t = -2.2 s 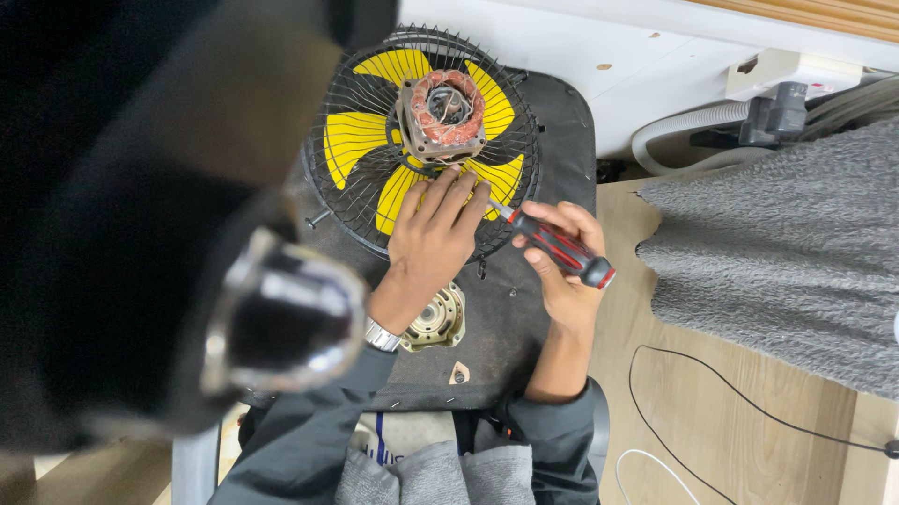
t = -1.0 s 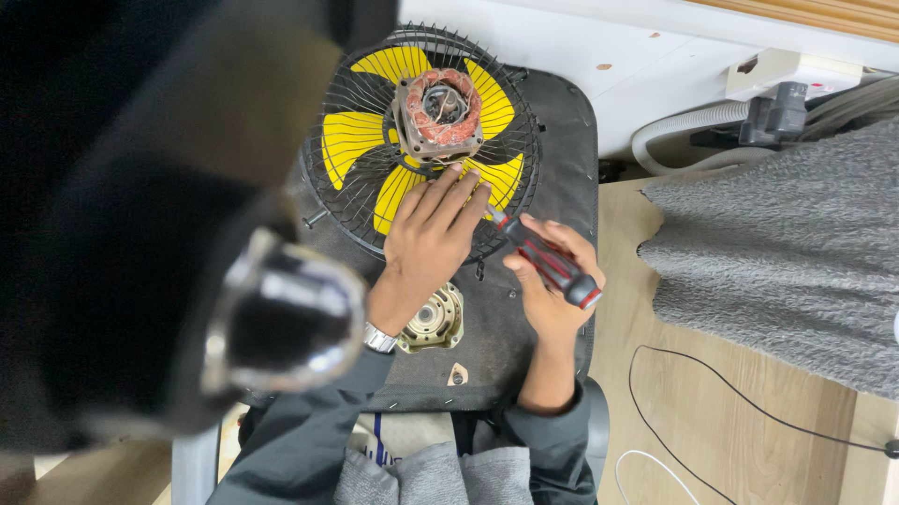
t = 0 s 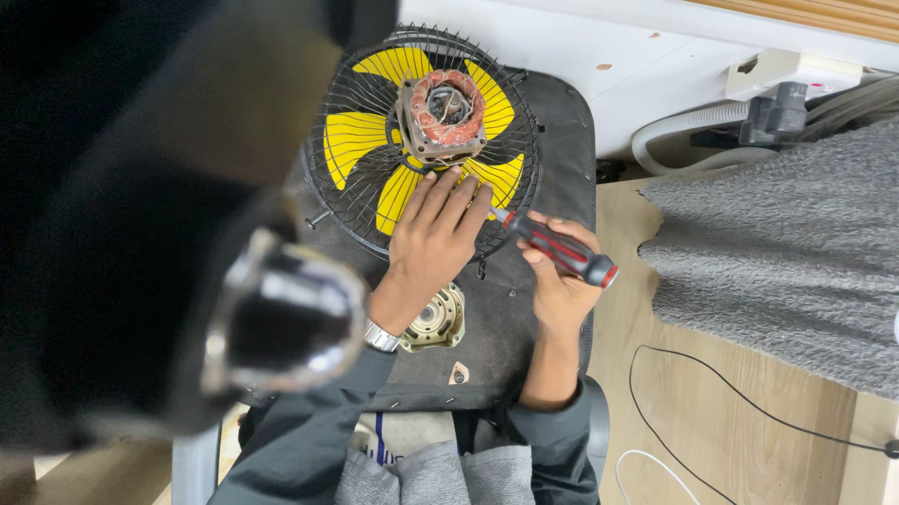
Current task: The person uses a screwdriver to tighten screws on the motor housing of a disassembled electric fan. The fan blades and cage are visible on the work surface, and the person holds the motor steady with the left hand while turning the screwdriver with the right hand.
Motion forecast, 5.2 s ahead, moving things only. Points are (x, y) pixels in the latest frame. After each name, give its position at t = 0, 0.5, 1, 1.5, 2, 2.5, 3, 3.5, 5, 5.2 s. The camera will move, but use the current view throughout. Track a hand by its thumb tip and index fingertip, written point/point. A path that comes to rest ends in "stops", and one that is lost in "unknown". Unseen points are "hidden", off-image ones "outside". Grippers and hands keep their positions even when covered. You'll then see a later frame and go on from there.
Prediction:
right hand: (526, 251)/(554, 221) (529, 245)/(565, 214) (521, 252)/(557, 221) (523, 263)/(555, 224) (524, 262)/(557, 230) (521, 259)/(567, 231) (537, 261)/(567, 219) (528, 262)/(559, 224) (528, 268)/(565, 222) (532, 275)/(567, 221)

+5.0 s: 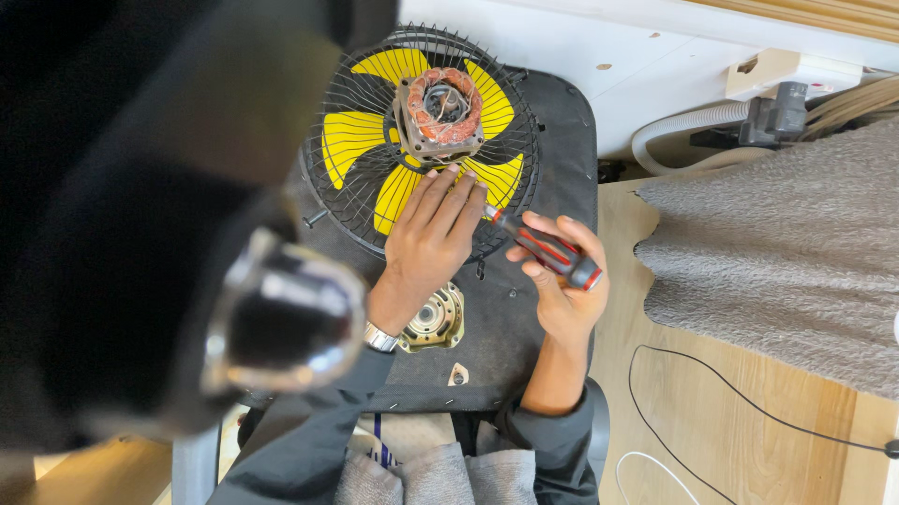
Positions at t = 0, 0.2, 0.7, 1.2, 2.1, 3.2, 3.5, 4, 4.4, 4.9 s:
right hand: (528, 268)/(565, 222) (531, 275)/(566, 221) (522, 267)/(554, 234) (520, 268)/(545, 226) (532, 266)/(563, 227) (535, 259)/(566, 221) (525, 255)/(562, 220) (541, 258)/(579, 218) stops

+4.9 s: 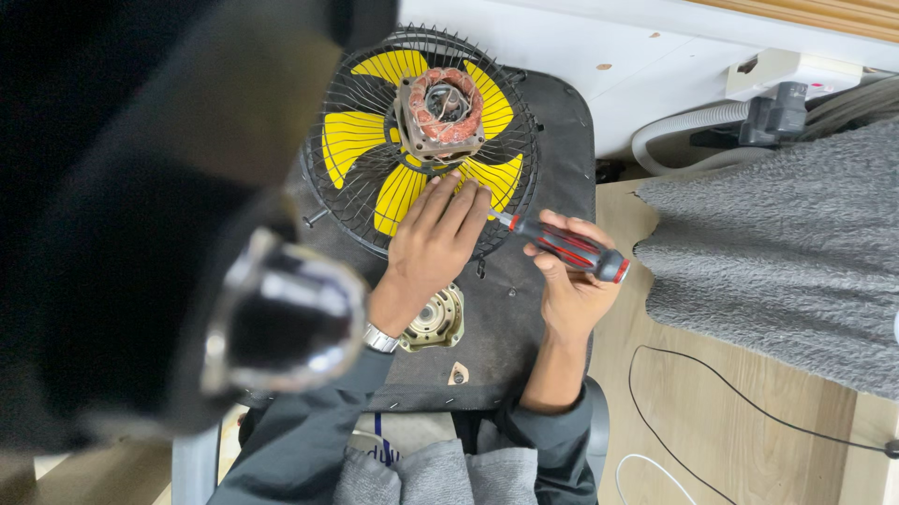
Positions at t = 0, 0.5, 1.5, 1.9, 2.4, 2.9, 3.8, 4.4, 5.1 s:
red and black screwdriver: (553, 240) (552, 244) (546, 254) (541, 257) (538, 251) (542, 250) (538, 245) (528, 248) (525, 252)
right hand: (537, 258)/(574, 221) (529, 258)/(572, 227) (521, 274)/(555, 235) (519, 273)/(545, 235) (516, 267)/(551, 230) (521, 264)/(549, 230) (527, 265)/(550, 227) (506, 255)/(538, 226) (491, 267)/(539, 234)

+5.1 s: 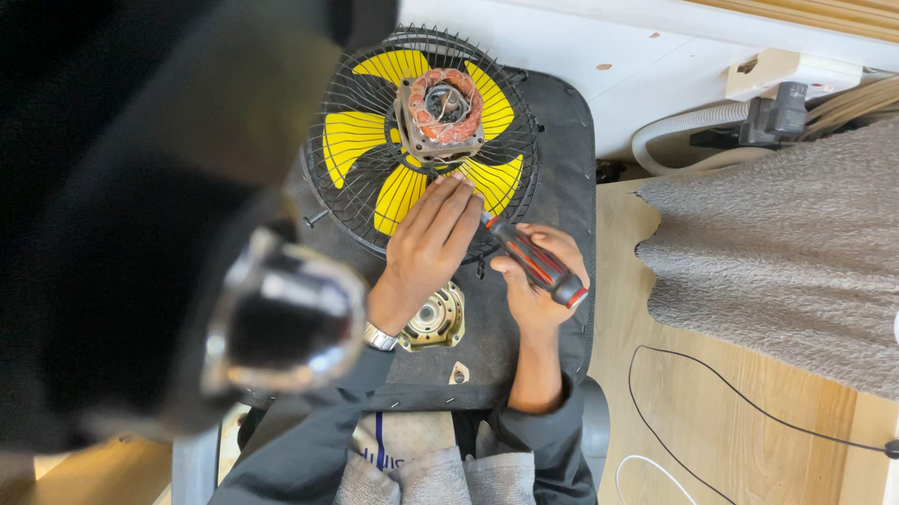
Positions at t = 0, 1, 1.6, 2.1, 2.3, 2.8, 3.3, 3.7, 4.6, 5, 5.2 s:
right hand: (491, 267)/(539, 235) (480, 280)/(528, 236) (504, 275)/(534, 227) (503, 282)/(534, 238) (515, 292)/(546, 248) (516, 303)/(547, 250) (519, 307)/(543, 251) (502, 307)/(525, 243) (497, 285)/(535, 244) (501, 284)/(536, 238) (503, 293)/(530, 235)

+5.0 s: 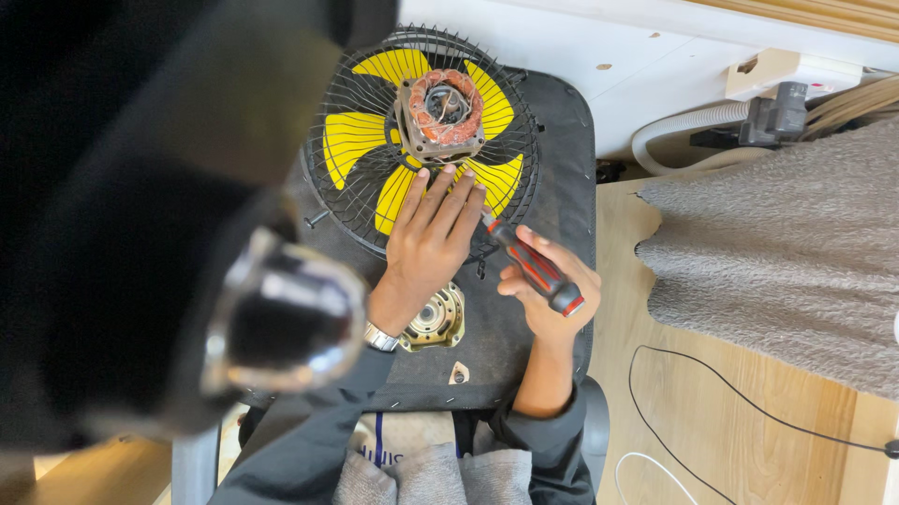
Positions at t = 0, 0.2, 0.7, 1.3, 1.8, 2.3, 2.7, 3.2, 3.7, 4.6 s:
right hand: (502, 283)/(537, 237) (504, 292)/(531, 234) (503, 294)/(529, 239) (509, 303)/(536, 250) (504, 298)/(543, 246) (503, 290)/(538, 246) (495, 283)/(528, 238) (497, 292)/(530, 238) (501, 293)/(535, 237) (504, 284)/(536, 238)

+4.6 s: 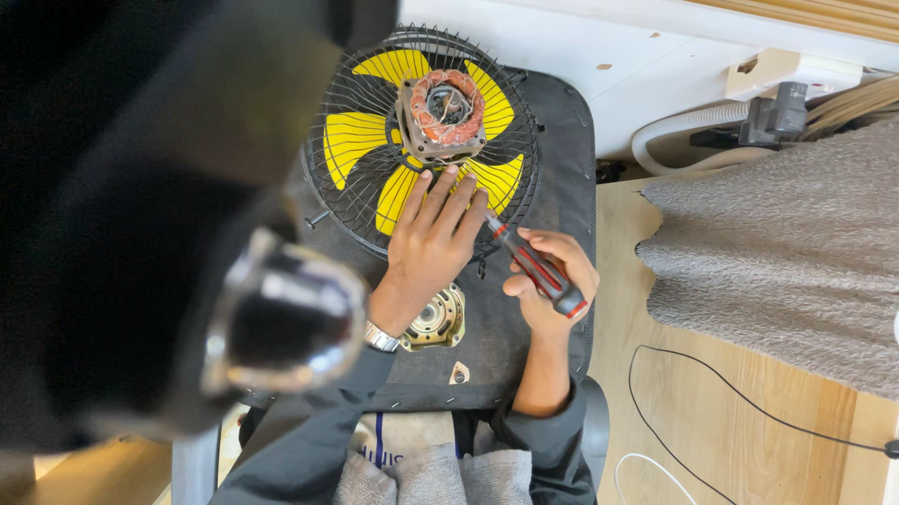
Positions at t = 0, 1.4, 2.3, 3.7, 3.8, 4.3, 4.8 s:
right hand: (504, 285)/(535, 238) (505, 279)/(539, 244) (510, 303)/(533, 246) (510, 288)/(539, 236) (509, 303)/(540, 248) stops

